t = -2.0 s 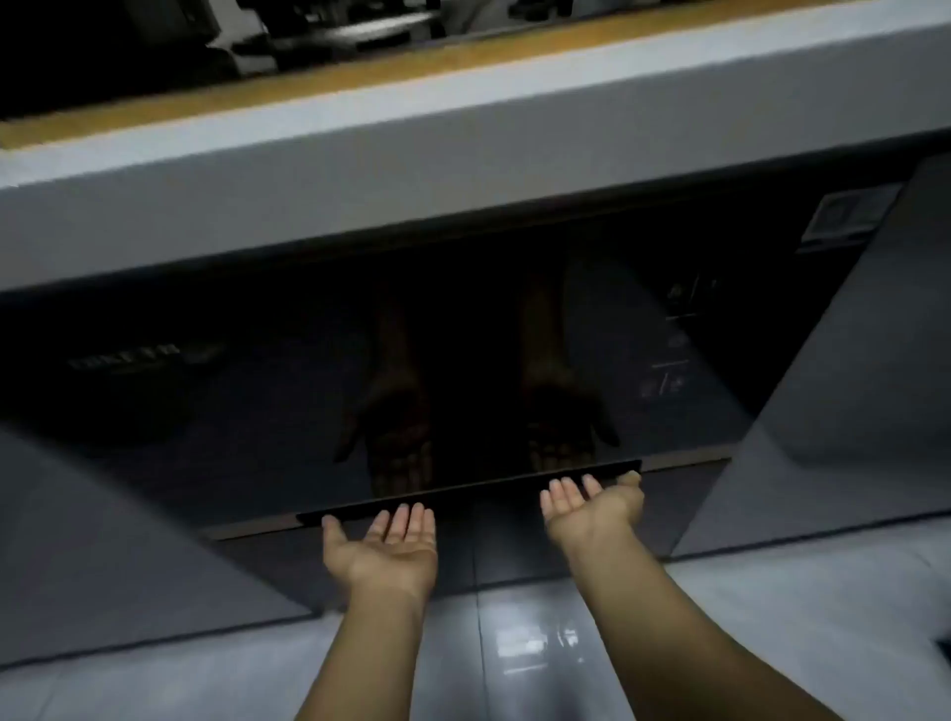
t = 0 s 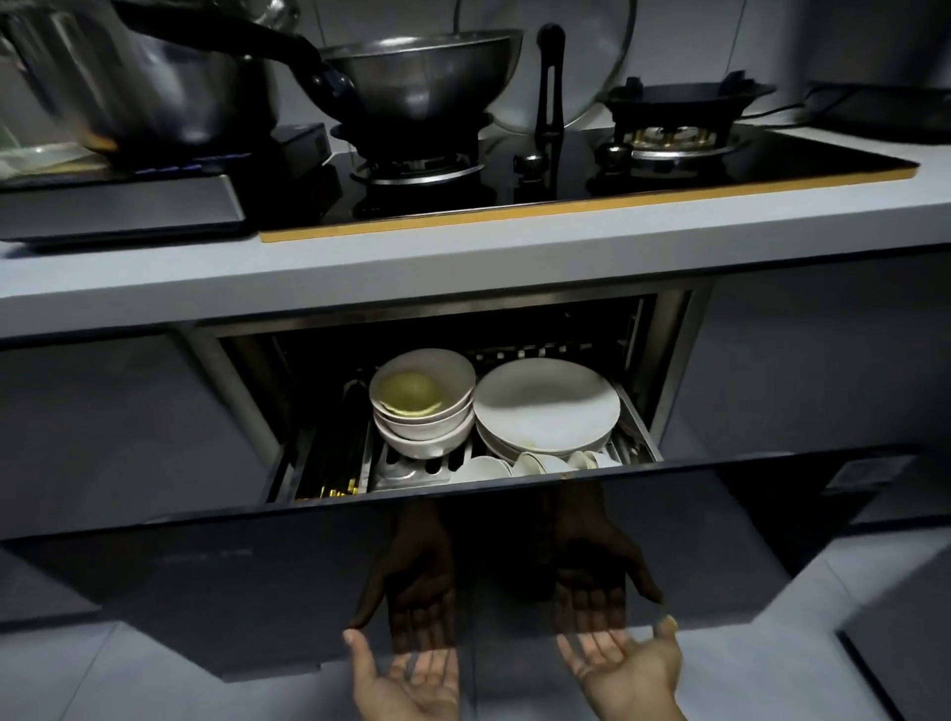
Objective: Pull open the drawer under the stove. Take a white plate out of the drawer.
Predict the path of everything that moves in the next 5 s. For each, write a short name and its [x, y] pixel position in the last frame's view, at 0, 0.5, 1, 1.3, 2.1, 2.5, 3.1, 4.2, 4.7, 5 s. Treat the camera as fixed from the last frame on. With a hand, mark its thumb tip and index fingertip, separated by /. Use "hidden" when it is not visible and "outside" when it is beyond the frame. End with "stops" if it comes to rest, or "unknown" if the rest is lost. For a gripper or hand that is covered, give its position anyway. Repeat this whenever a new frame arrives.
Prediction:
black glass-front dish drawer: [468, 543] [452, 505] stops
large white plate: [545, 403] [545, 403] [545, 403] [545, 403] [547, 406] [548, 414] [551, 418] [559, 403] [552, 384] [477, 300]
left hand: [356, 601]/[417, 621] [317, 647]/[372, 661] [263, 654]/[283, 653] [260, 367]/[253, 383] [512, 383]/[482, 413] [525, 396]/[471, 415] [533, 406]/[461, 417] [535, 401]/[497, 407] [509, 374]/[475, 366] [416, 275]/[382, 278]
right hand: [663, 603]/[596, 585] [695, 615]/[634, 627] [829, 590]/[798, 599] [860, 393]/[873, 402] [591, 358]/[591, 359] [583, 363]/[584, 362] [571, 376]/[581, 387] [598, 377]/[602, 358] [603, 356]/[627, 334] [554, 266]/[595, 235]

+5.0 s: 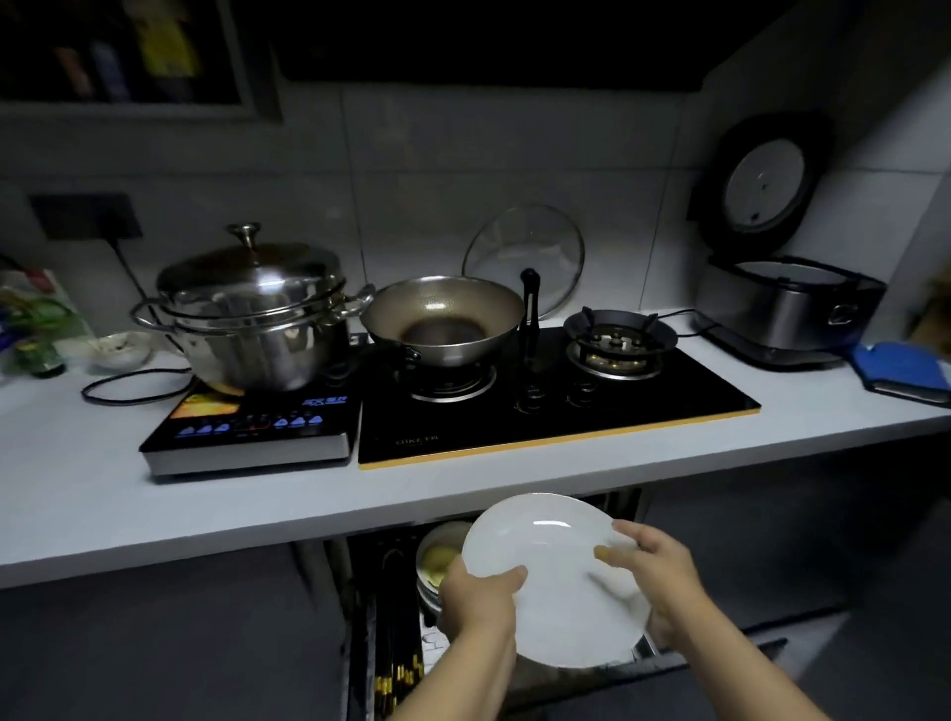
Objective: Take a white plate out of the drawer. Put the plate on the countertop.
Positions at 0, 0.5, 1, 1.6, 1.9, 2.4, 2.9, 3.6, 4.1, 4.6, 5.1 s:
large white plate: [557, 580] [465, 520] [238, 532] outside outside outside outside outside outside outside [3, 432]
left hand: [530, 573]/[501, 560] [415, 523]/[390, 513] [151, 542]/[118, 549] outside outside outside outside outside outside outside outside
right hand: [592, 558]/[604, 525] [509, 476]/[523, 442] [293, 466]/[313, 420] outside outside outside outside outside outside outside [40, 412]/[71, 400]

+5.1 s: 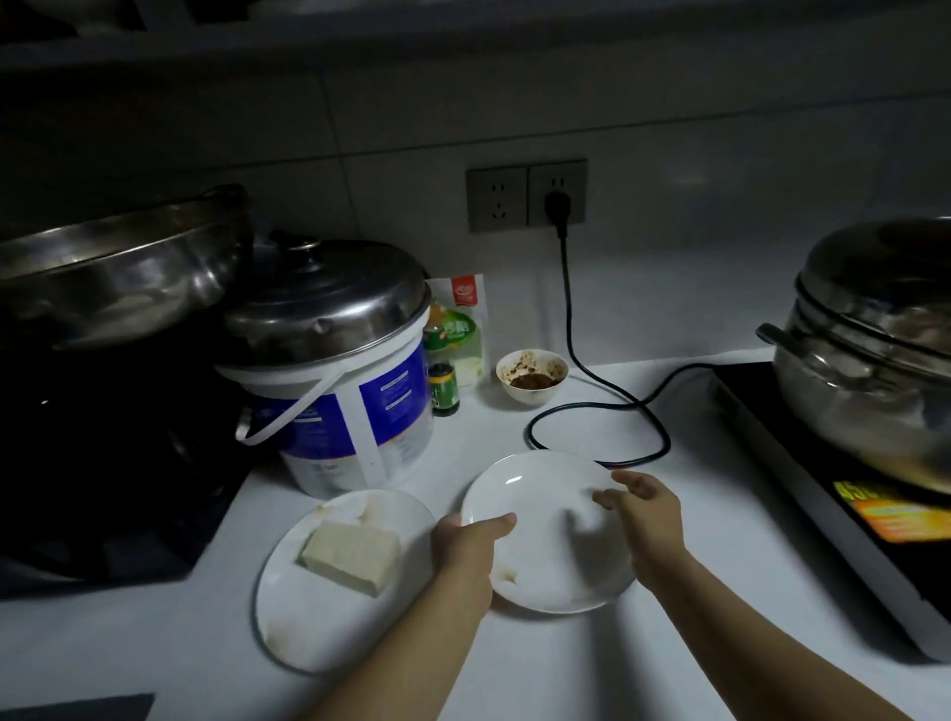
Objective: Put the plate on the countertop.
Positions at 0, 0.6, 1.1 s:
left hand: [523, 523]/[502, 518] [525, 538]/[508, 512] [530, 513]/[480, 499]
right hand: [592, 501]/[605, 476] [594, 508]/[613, 474] [607, 508]/[627, 474]

